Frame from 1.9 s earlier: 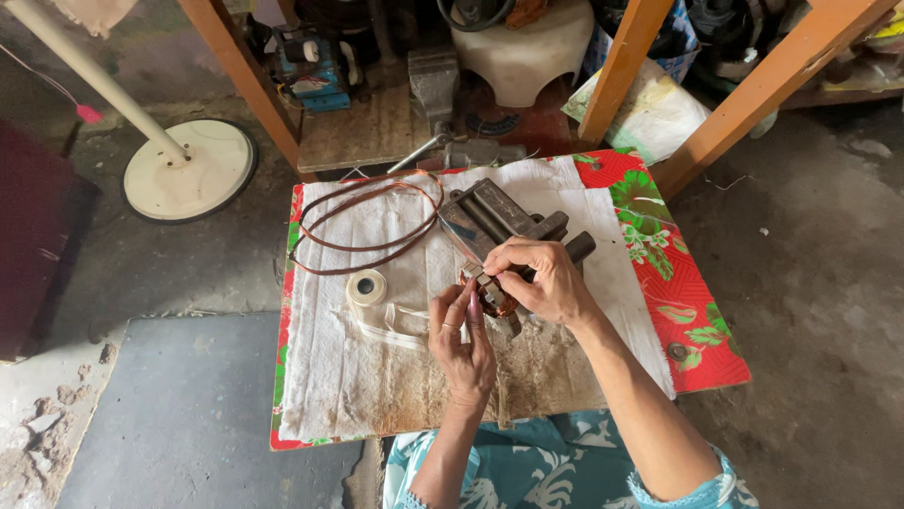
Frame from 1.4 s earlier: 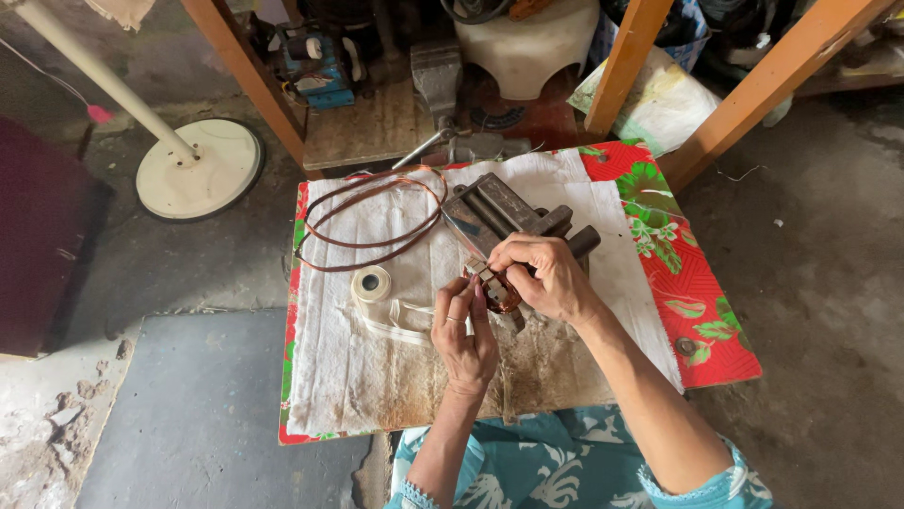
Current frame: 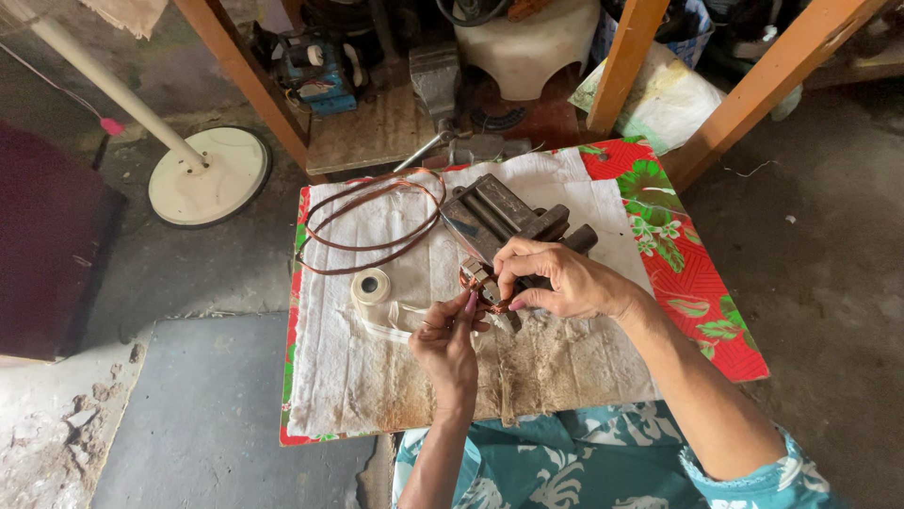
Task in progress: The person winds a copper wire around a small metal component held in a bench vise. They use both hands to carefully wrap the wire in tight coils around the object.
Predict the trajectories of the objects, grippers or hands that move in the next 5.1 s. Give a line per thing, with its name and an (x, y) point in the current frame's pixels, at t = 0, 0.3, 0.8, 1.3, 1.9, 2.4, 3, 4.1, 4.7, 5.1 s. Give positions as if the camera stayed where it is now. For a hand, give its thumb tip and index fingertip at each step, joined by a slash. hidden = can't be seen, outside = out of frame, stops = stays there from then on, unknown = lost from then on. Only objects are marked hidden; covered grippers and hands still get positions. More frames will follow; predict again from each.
small copper wire winding: (487, 301) (489, 295) (485, 291) (479, 285) (482, 288) (482, 287) (487, 292) (482, 296) (479, 288) (480, 287)
left hand: (469, 302)/(470, 295) (474, 294)/(474, 285) (469, 284)/(467, 295) (471, 278)/(465, 290) (470, 281)/(470, 296) (468, 279)/(466, 295) (471, 282)/(469, 298) (471, 289)/(472, 284) stops
right hand: (515, 315)/(510, 296) (516, 308)/(512, 293) (499, 279)/(500, 274) (495, 276)/(487, 266) (497, 273)/(490, 268) (491, 276)/(488, 268) (556, 249)/(552, 244) (500, 279)/(479, 271) (504, 282)/(483, 268) (495, 279)/(492, 269)

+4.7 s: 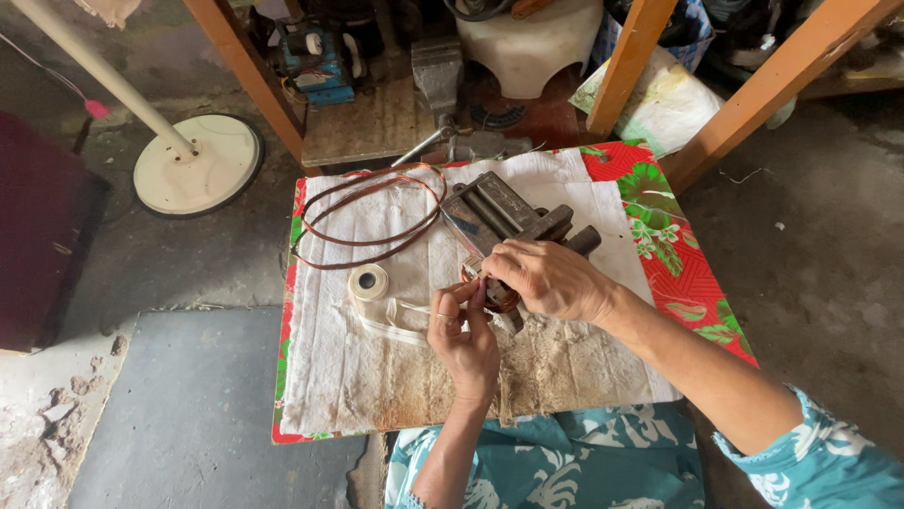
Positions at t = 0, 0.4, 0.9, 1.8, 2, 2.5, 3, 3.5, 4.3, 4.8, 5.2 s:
right hand: (513, 284)/(492, 270) (505, 281)/(502, 271) (509, 281)/(513, 275) (509, 278)/(503, 270) stops

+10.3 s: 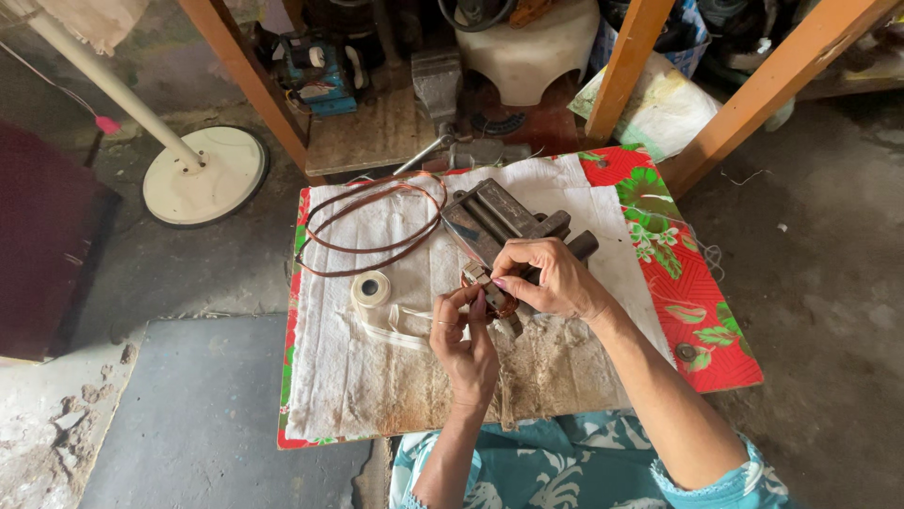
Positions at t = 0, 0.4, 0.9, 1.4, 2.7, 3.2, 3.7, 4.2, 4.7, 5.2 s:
left hand: (480, 299)/(481, 288) (479, 297)/(479, 295) (476, 297)/(477, 297) (474, 293)/(478, 303) (477, 284)/(475, 301) stops

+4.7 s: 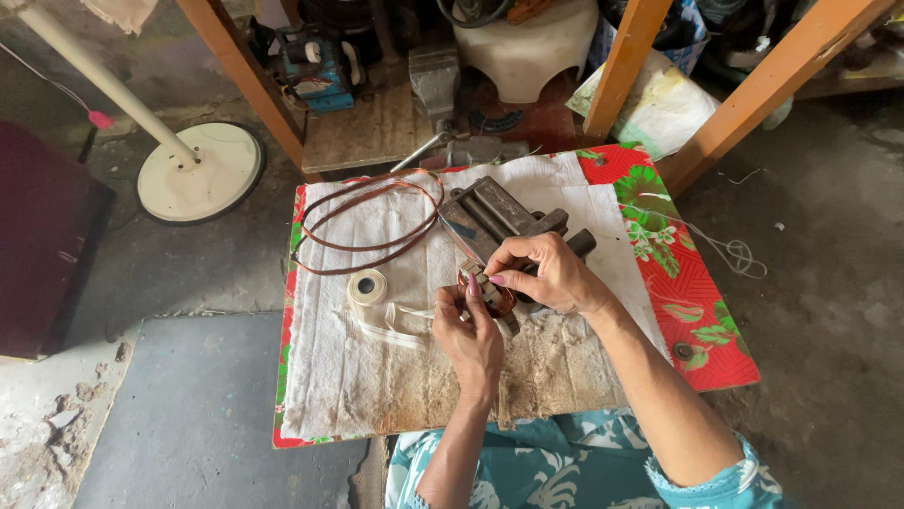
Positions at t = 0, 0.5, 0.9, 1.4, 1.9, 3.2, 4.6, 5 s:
left hand: (473, 280)/(472, 299) (472, 283)/(476, 298) (470, 286)/(475, 300) (467, 284)/(478, 298) (468, 290)/(474, 287) (477, 314)/(475, 285) (498, 311)/(478, 287) (497, 312)/(476, 288)
right hand: (495, 280)/(494, 274) (499, 281)/(495, 275) (501, 283)/(494, 274) (499, 283)/(494, 283) (500, 279)/(489, 279) (497, 282)/(483, 282) (516, 281)/(502, 281) (519, 291)/(503, 288)

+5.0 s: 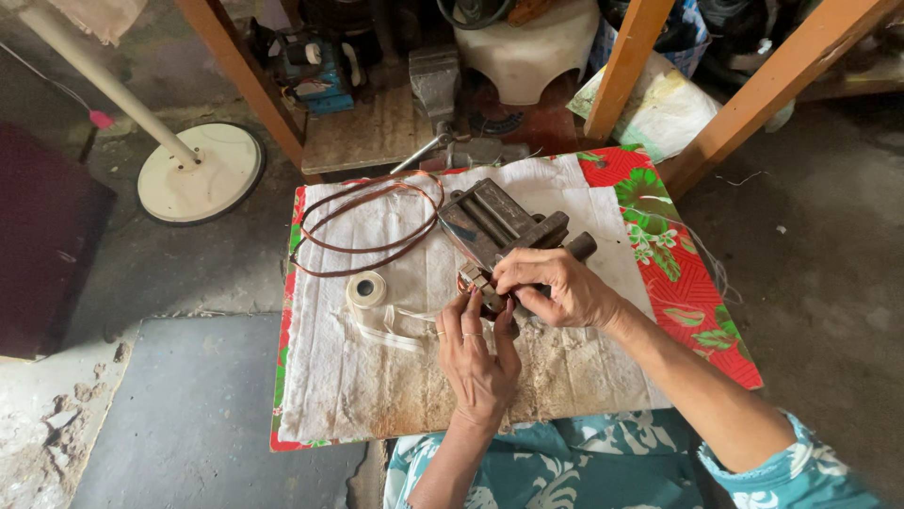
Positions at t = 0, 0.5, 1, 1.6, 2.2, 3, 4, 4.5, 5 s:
left hand: (499, 314)/(477, 289) (501, 314)/(477, 289) (504, 315)/(479, 289) (501, 314)/(477, 289) (504, 314)/(477, 289) (503, 314)/(479, 293) (465, 330)/(462, 306) (475, 328)/(472, 307) (480, 323)/(466, 305)
right hand: (521, 293)/(506, 289) (522, 296)/(500, 290) (518, 303)/(505, 290) (518, 299)/(511, 293) (505, 296)/(505, 288) (503, 293)/(503, 286) (511, 324)/(493, 303) (506, 326)/(493, 308) (513, 320)/(499, 308)

